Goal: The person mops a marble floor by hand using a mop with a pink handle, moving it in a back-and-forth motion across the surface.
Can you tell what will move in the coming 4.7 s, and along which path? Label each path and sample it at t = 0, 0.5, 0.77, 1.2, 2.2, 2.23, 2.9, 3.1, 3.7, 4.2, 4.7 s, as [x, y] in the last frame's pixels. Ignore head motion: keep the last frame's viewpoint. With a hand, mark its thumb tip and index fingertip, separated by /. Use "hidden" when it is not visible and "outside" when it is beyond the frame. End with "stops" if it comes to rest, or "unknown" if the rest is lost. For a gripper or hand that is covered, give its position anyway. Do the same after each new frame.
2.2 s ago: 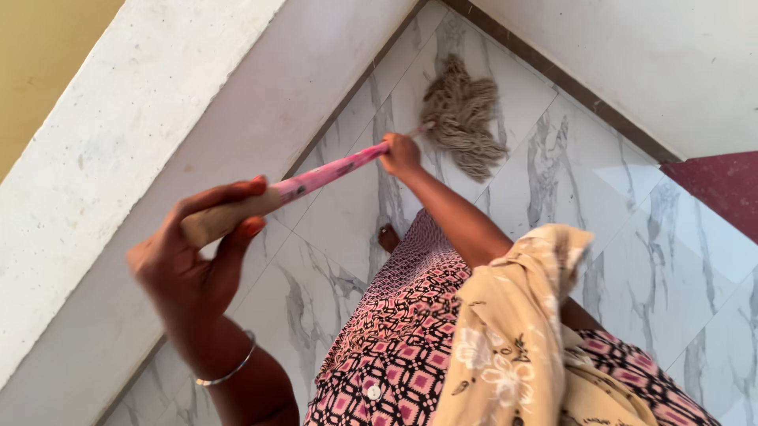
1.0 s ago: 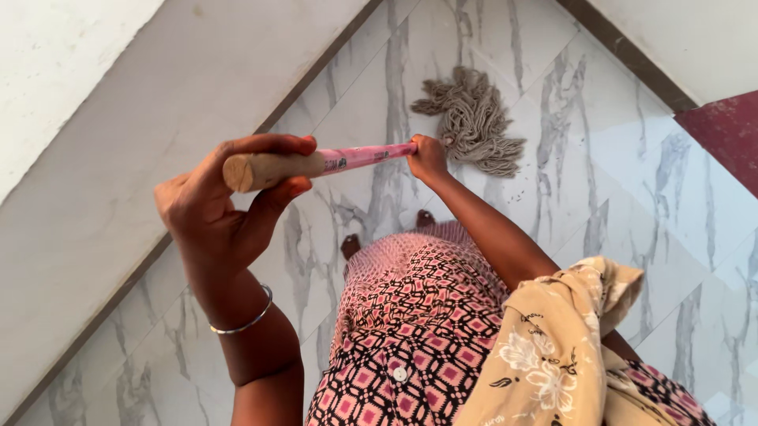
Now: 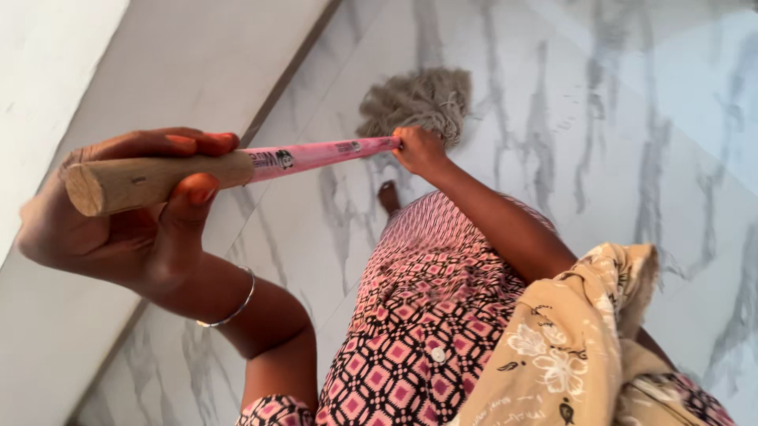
string mop with pink handle: [374, 146] [624, 89] [708, 33] outside outside outside outside outside [718, 81] [679, 177] [670, 291]
left hand: [217, 161]/[182, 145] [717, 121]/[686, 98] outside outside outside outside outside outside outside outside outside
right hand: [391, 147]/[397, 143] [578, 84]/[580, 83] [631, 54]/[639, 39] outside outside outside outside outside [606, 84]/[612, 79] [602, 159]/[606, 155] [590, 233]/[596, 232]

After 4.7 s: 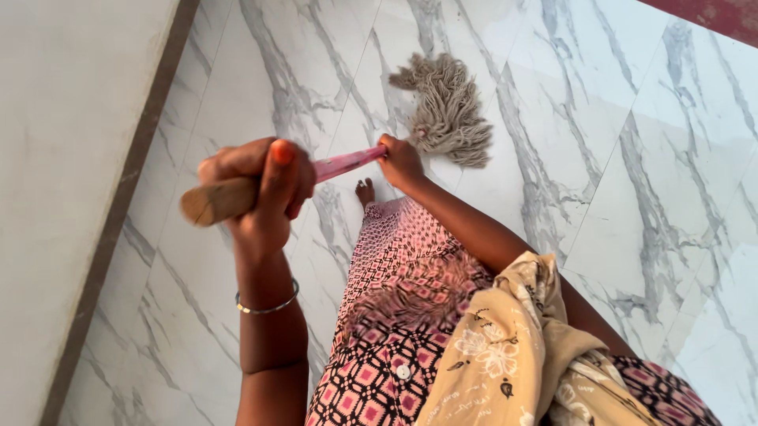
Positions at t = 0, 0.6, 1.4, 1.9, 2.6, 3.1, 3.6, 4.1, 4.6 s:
string mop with pink handle: [368, 155] [295, 252] [414, 213] [528, 150] outside outside outside outside outside
left hand: [280, 139]/[278, 199] [104, 349]/[162, 381] [301, 228]/[312, 256] [532, 155]/[523, 179] outside outside outside outside outside
right hand: [375, 152]/[381, 149] [312, 224]/[317, 219] [420, 199]/[423, 196] [497, 146]/[501, 142] [591, 31]/[594, 28] outside outside outside [676, 29]/[677, 32]

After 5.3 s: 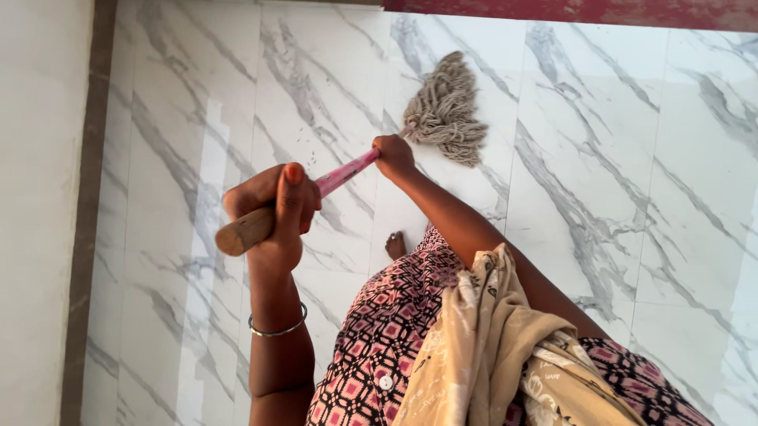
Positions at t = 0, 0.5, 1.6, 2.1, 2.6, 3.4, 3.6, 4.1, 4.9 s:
string mop with pink handle: [364, 161] [380, 218] [411, 357] outside outside [634, 264] [648, 193] [712, 83] outside
left hand: [292, 165]/[299, 216] [274, 268]/[285, 303] outside outside outside outside/[724, 393] outside/[743, 266] outside outside
right hand: [375, 152]/[375, 152] [389, 198]/[391, 199] [405, 291]/[404, 290] [372, 385]/[374, 383] [457, 360]/[455, 361] [567, 213]/[570, 216] [579, 163]/[583, 169] [645, 81]/[642, 81] [727, 60]/[726, 63]

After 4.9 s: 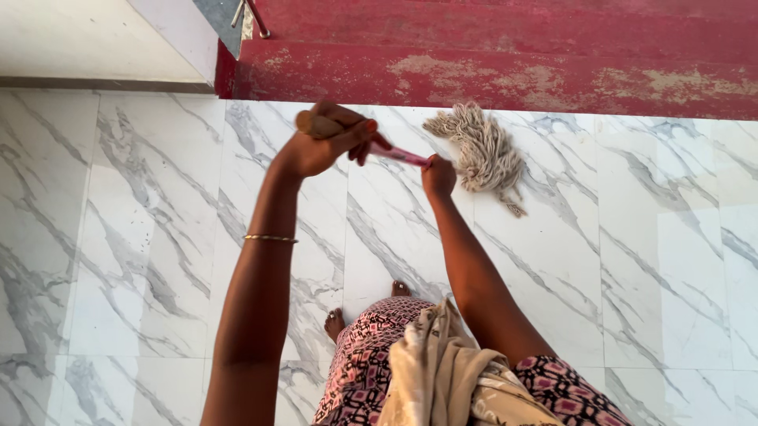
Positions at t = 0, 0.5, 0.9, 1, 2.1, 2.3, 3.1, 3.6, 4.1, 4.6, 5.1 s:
string mop with pink handle: [416, 160] [351, 164] [313, 189] [310, 204] [330, 377] outside outside outside outside outside outside
left hand: [379, 122]/[384, 146] [288, 128]/[287, 167] [232, 188]/[253, 203] [216, 230]/[236, 230] outside outside outside outside outside outside outside
right hand: [426, 161]/[428, 164] [363, 163]/[365, 166] [326, 181]/[330, 185] [325, 197]/[328, 198] [345, 314]/[348, 314] [322, 353]/[324, 351] outside outside outside outside outside

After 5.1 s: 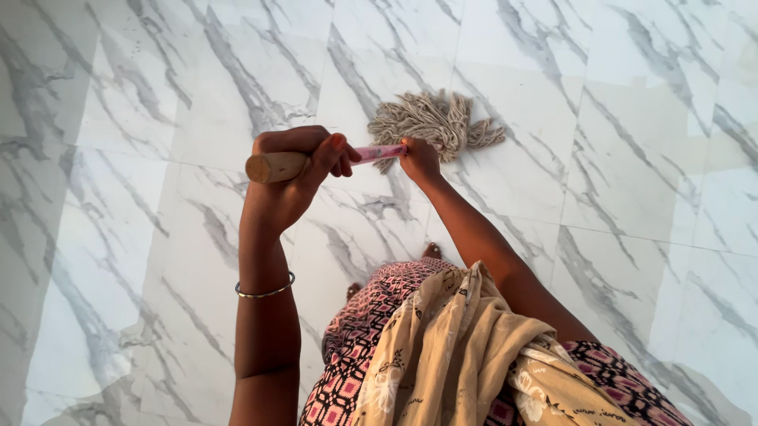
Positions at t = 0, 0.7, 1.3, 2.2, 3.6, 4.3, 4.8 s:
string mop with pink handle: [392, 150] outside outside outside outside [546, 2] [568, 58]
left hand: [341, 136]/[348, 160] outside outside outside outside outside outside/[601, 1]
right hand: [400, 147]/[401, 147] [443, 27]/[442, 30] outside outside outside [524, 48]/[529, 49] [537, 83]/[538, 87]

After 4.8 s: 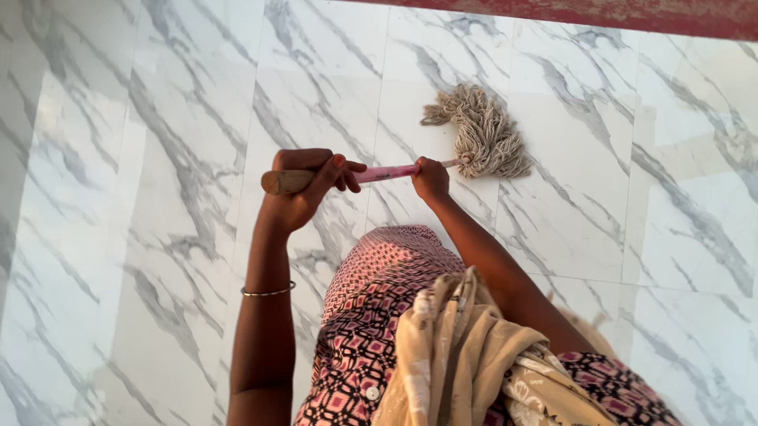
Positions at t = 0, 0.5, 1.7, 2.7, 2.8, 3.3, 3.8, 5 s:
string mop with pink handle: [404, 170] [349, 258] [497, 330] [598, 125] [601, 106] [622, 24] outside [647, 54]
left hand: [341, 156]/[352, 175] [268, 336]/[288, 337] outside [730, 122]/[722, 128] [727, 94]/[719, 99] outside outside outside
right hand: [415, 167]/[417, 170] [361, 227]/[362, 226] [466, 279]/[465, 277] [544, 124]/[540, 122] [548, 112]/[544, 110] [568, 49]/[566, 48] [599, 12]/[600, 13] [584, 81]/[585, 82]

